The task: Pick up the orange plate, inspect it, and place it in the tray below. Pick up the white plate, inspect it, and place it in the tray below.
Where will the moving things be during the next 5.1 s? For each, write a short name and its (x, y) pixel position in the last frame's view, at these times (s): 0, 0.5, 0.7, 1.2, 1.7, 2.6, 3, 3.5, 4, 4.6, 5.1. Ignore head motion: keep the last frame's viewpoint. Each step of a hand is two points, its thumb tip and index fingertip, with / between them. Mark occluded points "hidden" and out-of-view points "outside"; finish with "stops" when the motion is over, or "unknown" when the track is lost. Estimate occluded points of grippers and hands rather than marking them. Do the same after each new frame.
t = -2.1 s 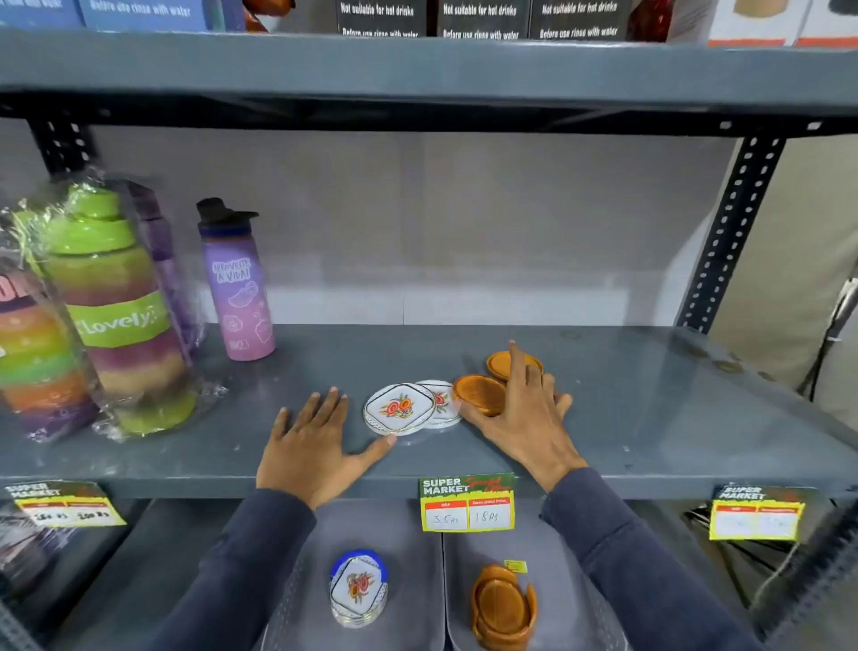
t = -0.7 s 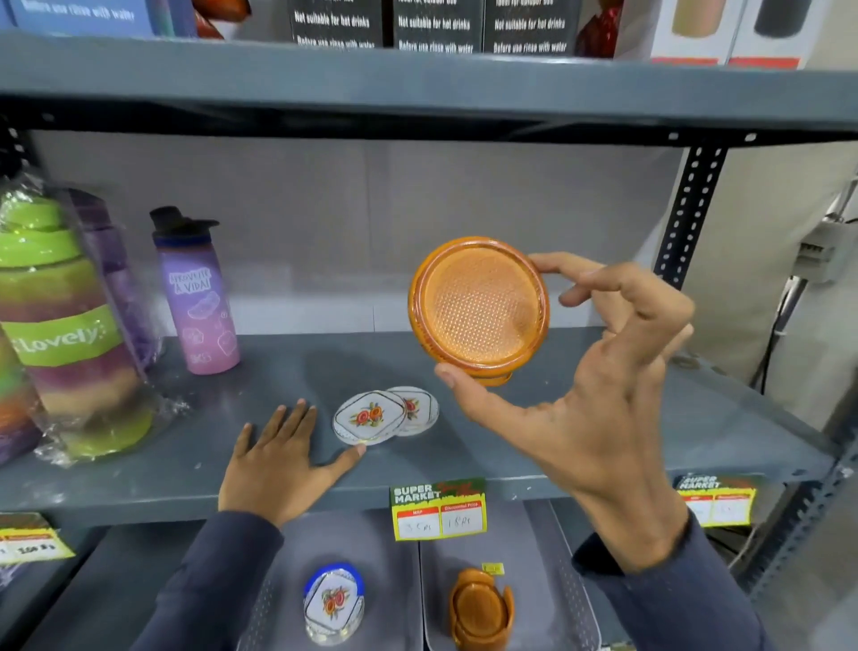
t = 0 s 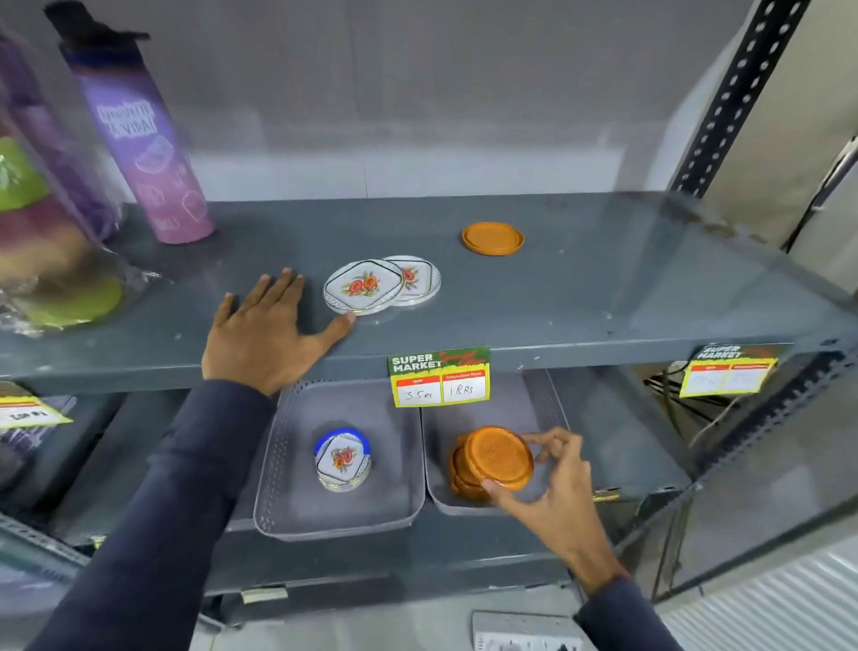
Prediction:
small orange plate: (499, 458) (479, 460) (477, 460) (476, 461) (470, 456) stops
white floral plate: (362, 286) (362, 286) (362, 286) (362, 286) (362, 286) (376, 171) (396, 124) (345, 474) (326, 481) (335, 467) (334, 457)
left hand: (351, 317)/(299, 273) (350, 315)/(299, 271) (350, 315)/(300, 271) (351, 316)/(299, 273) (345, 310)/(296, 266) (331, 306)/(298, 264) (320, 302)/(301, 268) (318, 306)/(298, 274) (316, 305)/(296, 272) (321, 305)/(296, 273) (325, 304)/(299, 270)
right hand: (482, 484)/(533, 436) (462, 481)/(500, 435) (463, 479)/(497, 431) (461, 469)/(474, 435) (363, 279)/(400, 189) (335, 252)/(430, 95) (337, 268)/outside (332, 541)/(362, 433) (311, 508)/(330, 466) (327, 490)/(339, 455) (327, 462)/(337, 433)

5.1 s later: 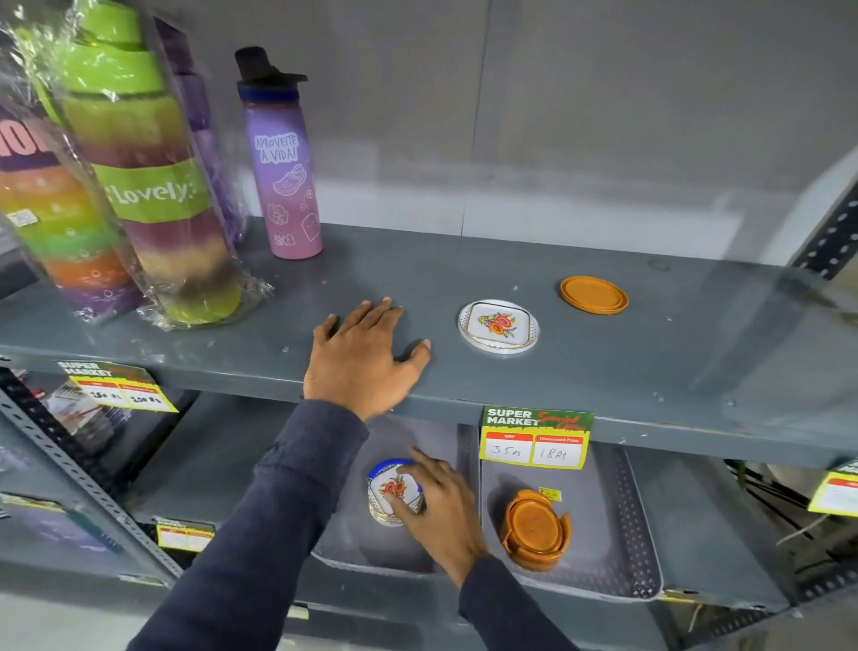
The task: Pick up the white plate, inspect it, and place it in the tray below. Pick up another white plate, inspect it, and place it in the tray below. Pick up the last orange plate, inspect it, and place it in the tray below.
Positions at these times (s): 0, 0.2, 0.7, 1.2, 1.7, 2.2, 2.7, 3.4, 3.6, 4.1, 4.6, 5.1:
white floral plate: (497, 326) (497, 326) (497, 326) (501, 304) (625, 177) (424, 496) (372, 514) (384, 498) (387, 493) (390, 486) (403, 487) (403, 487)
right hand: (387, 496)/(400, 467) (410, 480)/(427, 459) (485, 309)/(541, 241) (465, 331)/(537, 259) (512, 298)/(825, 112) (393, 584)/(458, 454) (350, 540)/(379, 496) (368, 526)/(392, 484) (377, 520)/(394, 483) (389, 511)/(393, 476) (394, 525)/(428, 451) (565, 276)/(635, 212)

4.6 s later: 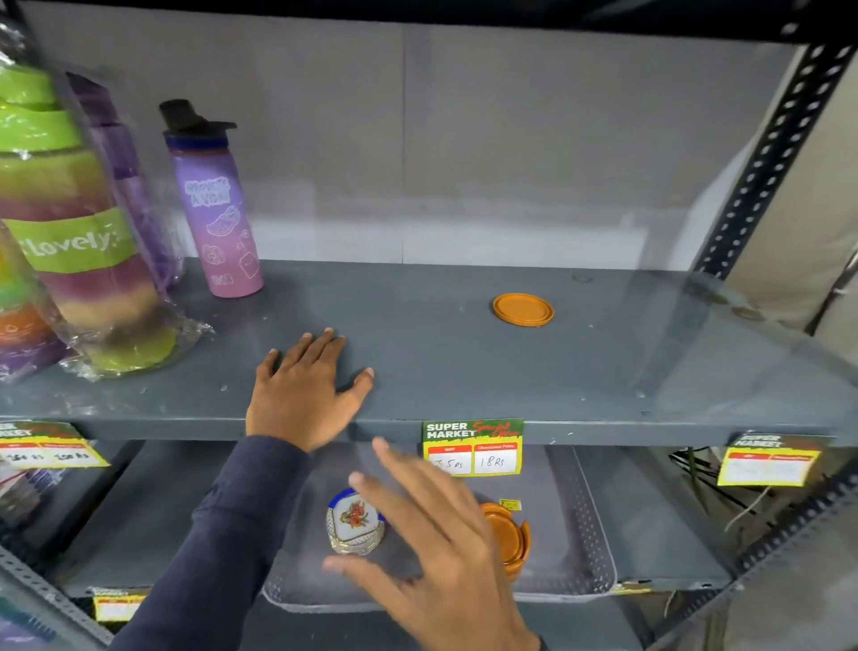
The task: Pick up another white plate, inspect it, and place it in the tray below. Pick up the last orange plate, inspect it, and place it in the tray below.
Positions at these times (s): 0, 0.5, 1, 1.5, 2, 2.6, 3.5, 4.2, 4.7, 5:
small orange plate: (523, 309) (523, 309) (517, 282) (625, 154) (681, 188) (594, 536) (510, 537) (494, 537) (446, 540) (446, 540)
right hand: (333, 548)/(363, 470) (489, 294)/(543, 233) (487, 305)/(539, 253) (546, 251)/(733, 132) (697, 193)/(524, 218) (559, 575)/(545, 462) (490, 578)/(515, 521) (467, 559)/(504, 492) (417, 539)/(439, 467) (334, 574)/(329, 487)

